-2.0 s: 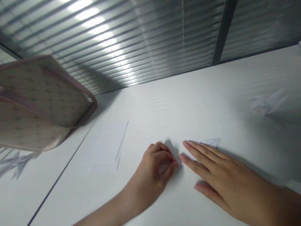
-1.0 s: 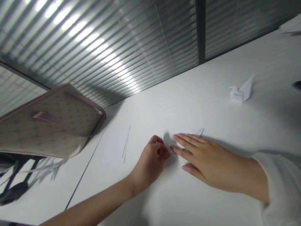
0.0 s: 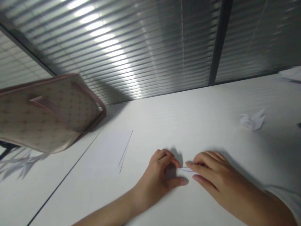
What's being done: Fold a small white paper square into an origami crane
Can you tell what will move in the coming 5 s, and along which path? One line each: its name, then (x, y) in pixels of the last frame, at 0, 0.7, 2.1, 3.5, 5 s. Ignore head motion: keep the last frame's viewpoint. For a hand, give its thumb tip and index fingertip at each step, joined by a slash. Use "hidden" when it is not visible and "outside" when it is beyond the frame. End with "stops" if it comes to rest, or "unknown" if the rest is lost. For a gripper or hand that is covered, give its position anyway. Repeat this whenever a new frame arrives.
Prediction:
partly folded white origami paper: (189, 169) (192, 191) (183, 209) (175, 213) (172, 213)
left hand: (188, 184)/(181, 168) (196, 184)/(200, 194) (191, 187)/(199, 208) (195, 186)/(197, 206) (191, 183)/(195, 209)
right hand: (199, 173)/(187, 171) (181, 166)/(191, 171) (185, 170)/(188, 181) (182, 173)/(191, 184) (184, 176)/(189, 186)

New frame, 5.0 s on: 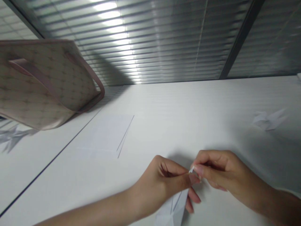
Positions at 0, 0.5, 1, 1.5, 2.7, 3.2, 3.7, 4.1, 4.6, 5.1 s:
partly folded white origami paper: (177, 205) (177, 205) (176, 205) (177, 206) (180, 203) (183, 204) (183, 205) (186, 208) (186, 208) (189, 211)
left hand: (201, 176)/(204, 203) (200, 175)/(203, 203) (201, 177)/(202, 203) (200, 177)/(202, 200) (195, 167)/(208, 184) (201, 173)/(210, 183) (197, 174)/(206, 187) (203, 178)/(210, 193) (204, 179)/(210, 193) (205, 183)/(213, 198)
right hand: (192, 168)/(195, 178) (192, 168)/(195, 178) (192, 168)/(196, 179) (191, 167)/(192, 174) (191, 172)/(194, 172) (191, 172)/(195, 173) (192, 170)/(198, 179) (194, 171)/(201, 180) (191, 168)/(200, 181) (193, 168)/(202, 181)

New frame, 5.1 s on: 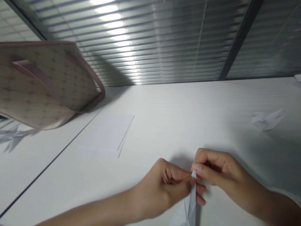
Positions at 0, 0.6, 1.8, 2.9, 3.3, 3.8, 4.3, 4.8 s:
partly folded white origami paper: (188, 208) (182, 204) (184, 204) (187, 206) (187, 206) (188, 207) (186, 206) (179, 204)
left hand: (203, 181)/(211, 195) (197, 174)/(205, 186) (202, 174)/(209, 184) (197, 171)/(201, 194) (196, 169)/(202, 192) (201, 169)/(207, 188) (201, 175)/(207, 191) (201, 181)/(205, 192)
right hand: (192, 167)/(201, 179) (194, 167)/(195, 174) (192, 167)/(197, 177) (189, 163)/(191, 175) (189, 162)/(192, 175) (190, 161)/(194, 175) stops

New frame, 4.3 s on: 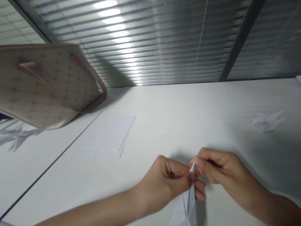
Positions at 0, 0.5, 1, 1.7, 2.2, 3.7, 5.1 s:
partly folded white origami paper: (187, 205) (180, 204) (179, 207) (180, 217) (181, 200) (183, 199) (183, 146)
left hand: (201, 175)/(207, 191) (202, 181)/(206, 192) (199, 177)/(208, 204) (208, 188)/(216, 215) (202, 182)/(207, 196) (203, 174)/(218, 193) (196, 156)/(197, 157)
right hand: (193, 162)/(194, 174) (193, 166)/(196, 174) (194, 170)/(199, 179) (195, 178)/(209, 198) (200, 162)/(207, 176) (196, 169)/(205, 182) (192, 150)/(187, 146)

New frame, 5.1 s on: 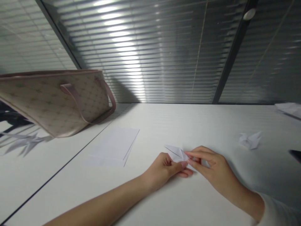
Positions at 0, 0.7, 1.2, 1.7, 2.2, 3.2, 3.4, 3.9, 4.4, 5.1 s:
partly folded white origami paper: (181, 157) (185, 158) (184, 158) (184, 156) (185, 157) (182, 153) (178, 153) (178, 150) (175, 151) (173, 151)
left hand: (191, 165)/(193, 167) (190, 159)/(184, 164) (190, 158)/(183, 164) (190, 158)/(184, 164) (189, 157)/(186, 168) (188, 162)/(181, 167) (185, 163)/(183, 167) (182, 157)/(184, 163) (178, 151)/(180, 159) (175, 149)/(182, 163)
right hand: (189, 161)/(184, 157) (186, 163)/(189, 151) (188, 158)/(190, 157) (187, 158)/(189, 161) (187, 159)/(189, 162) (190, 161)/(187, 162) (188, 167)/(183, 165) (195, 171)/(182, 159) (196, 166)/(188, 162) (193, 169)/(187, 169)

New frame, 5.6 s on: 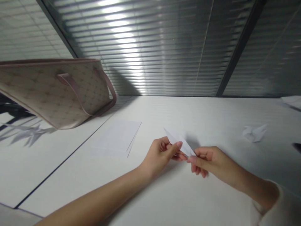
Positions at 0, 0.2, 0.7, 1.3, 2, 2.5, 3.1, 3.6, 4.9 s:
partly folded white origami paper: (182, 144) (182, 144) (182, 144) (171, 141) (171, 143) (170, 143) (166, 142) (169, 141) (168, 147)
left hand: (185, 142)/(185, 151) (185, 142)/(184, 151) (187, 145)/(184, 154) (180, 143)/(182, 150) (182, 145)/(187, 155) (178, 144)/(185, 155) (186, 149)/(190, 159) (193, 160)/(193, 165) (192, 161)/(194, 161)
right hand: (189, 156)/(192, 169) (187, 159)/(187, 168) (187, 160)/(187, 170) (196, 156)/(191, 157) (192, 160)/(192, 164) (194, 159)/(192, 162) (193, 159)/(190, 161) (192, 157)/(192, 161) (192, 163)/(192, 168)

